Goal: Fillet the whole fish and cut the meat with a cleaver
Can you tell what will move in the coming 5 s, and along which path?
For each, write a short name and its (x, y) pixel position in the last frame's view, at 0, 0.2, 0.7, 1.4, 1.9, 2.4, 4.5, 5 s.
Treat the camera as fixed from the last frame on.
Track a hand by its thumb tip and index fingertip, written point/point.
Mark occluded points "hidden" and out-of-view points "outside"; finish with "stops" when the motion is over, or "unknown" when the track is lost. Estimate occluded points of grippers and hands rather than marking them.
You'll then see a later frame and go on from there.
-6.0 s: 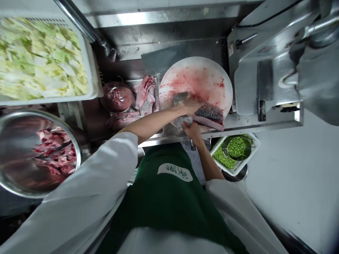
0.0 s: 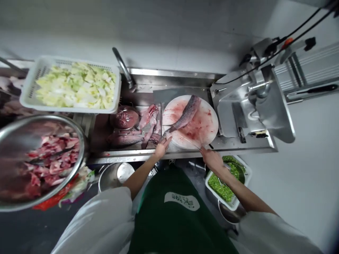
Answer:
steel cleaver: (193, 142) (187, 140) (177, 132) (185, 137) (213, 151) (227, 153) (211, 130) (211, 137)
headless fish with tail: (186, 116) (183, 118) (182, 116) (183, 114) (183, 114) (195, 107) (189, 124) (188, 125)
left hand: (166, 145)/(170, 137) (165, 144)/(162, 136) (166, 136)/(166, 132) (147, 134)/(146, 132) (169, 110)/(169, 110) (198, 111)/(196, 98) (195, 135)/(196, 131) (194, 135)/(197, 132)
right hand: (202, 152)/(201, 150) (198, 149)/(194, 146) (187, 142)/(186, 134) (194, 150)/(196, 147) (217, 168)/(218, 168) (227, 165)/(227, 166) (212, 143)/(210, 146) (211, 141)/(212, 146)

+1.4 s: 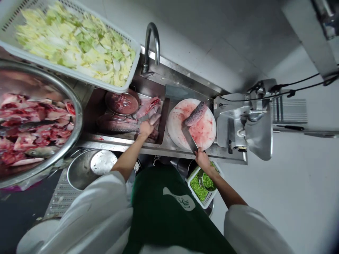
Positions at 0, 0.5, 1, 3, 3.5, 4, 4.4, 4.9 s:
steel cleaver: (189, 138) (211, 156) (218, 160) (210, 137) (208, 144) (207, 135) (209, 145) (209, 143)
headless fish with tail: (195, 115) (195, 115) (203, 114) (195, 128) (195, 129) (194, 125) (200, 133) (198, 133)
left hand: (152, 126)/(151, 123) (184, 109)/(183, 109) (204, 118)/(206, 106) (197, 138)/(197, 136) (196, 139)/(198, 137) (196, 137)/(198, 136) (204, 142)/(204, 138) (202, 131)/(204, 123)
right hand: (197, 152)/(197, 150) (212, 172)/(212, 172) (217, 171)/(215, 171) (209, 149)/(206, 152) (208, 148)/(208, 152) (205, 147)/(203, 149) (207, 152)/(208, 157) (208, 154)/(209, 158)

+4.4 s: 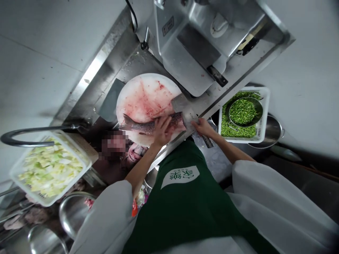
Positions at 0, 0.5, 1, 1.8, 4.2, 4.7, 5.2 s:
steel cleaver: (185, 111) (183, 109) (179, 110) (174, 110) (168, 117) (168, 116) (171, 124)
headless fish with tail: (154, 126) (155, 124) (153, 123) (153, 125) (157, 128) (156, 130) (157, 133)
left hand: (171, 123)/(170, 114) (161, 111)/(153, 101) (162, 111)/(153, 102) (182, 120)/(183, 112) (148, 117)/(143, 111) (144, 129)/(140, 125) (147, 126)/(138, 117)
right hand: (190, 122)/(195, 126) (192, 123)/(196, 125) (191, 120)/(195, 120) (188, 120)/(191, 119) (184, 135)/(185, 136) (185, 137)/(187, 137) (182, 142)/(186, 143)

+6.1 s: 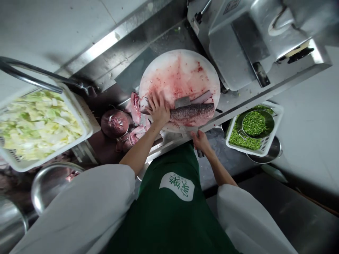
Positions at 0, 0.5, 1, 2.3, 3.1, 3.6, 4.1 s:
steel cleaver: (184, 113) (185, 132) hidden (182, 112) (178, 113) (177, 113) (177, 122)
headless fish with tail: (179, 113) (178, 117) (179, 113) (181, 120) (176, 121) (180, 118) (183, 114)
skin-on fish fillet: (193, 114) (193, 114) (193, 114) (193, 114) (193, 114) (187, 127) (206, 121)
left hand: (168, 104)/(163, 92) (166, 105)/(163, 90) (167, 103)/(163, 92) (170, 106)/(166, 94) (165, 105)/(163, 93) (188, 134)/(204, 127) (198, 124)/(211, 113)
right hand: (189, 130)/(194, 135) (185, 135)/(190, 141) unknown

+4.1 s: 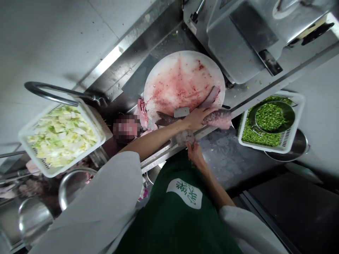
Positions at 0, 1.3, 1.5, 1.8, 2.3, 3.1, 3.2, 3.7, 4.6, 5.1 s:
steel cleaver: (183, 123) (178, 117) (179, 116) (178, 115) (176, 113) (168, 108) (167, 106) (154, 108) (173, 115) (163, 113)
skin-on fish fillet: (213, 119) (129, 110) (132, 120) (142, 142) stops
left hand: (206, 124)/(217, 111) (143, 110)/(139, 109) unknown
right hand: (185, 139)/(186, 144) (180, 133)/(181, 137) (181, 132)/(182, 136) (184, 132)/(187, 134) (189, 128)/(192, 127) (181, 121)/(184, 123) (180, 118)/(183, 120) (170, 113)/(175, 112) (188, 119)/(189, 119) (178, 120)/(182, 119)

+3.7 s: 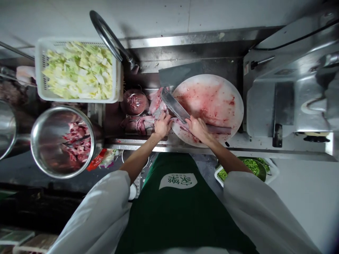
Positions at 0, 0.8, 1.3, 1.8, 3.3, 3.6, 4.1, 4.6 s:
steel cleaver: (176, 107) (185, 122) (178, 115) (170, 108) (216, 128) (192, 109) (173, 101) (180, 124)
headless fish with tail: (200, 128) (199, 126) (197, 126) (197, 126) hidden (182, 100) (183, 95) (181, 99)
left hand: (172, 120)/(171, 119) (170, 119)/(172, 118) (168, 127)/(169, 127) (167, 125)/(168, 126) unknown
right hand: (186, 120)/(189, 121) (195, 133)/(195, 134) (187, 129)/(189, 130) (180, 124)/(184, 126) (221, 150)/(219, 152) (197, 130)/(196, 131) (181, 117)/(182, 118) (189, 139)/(190, 140)

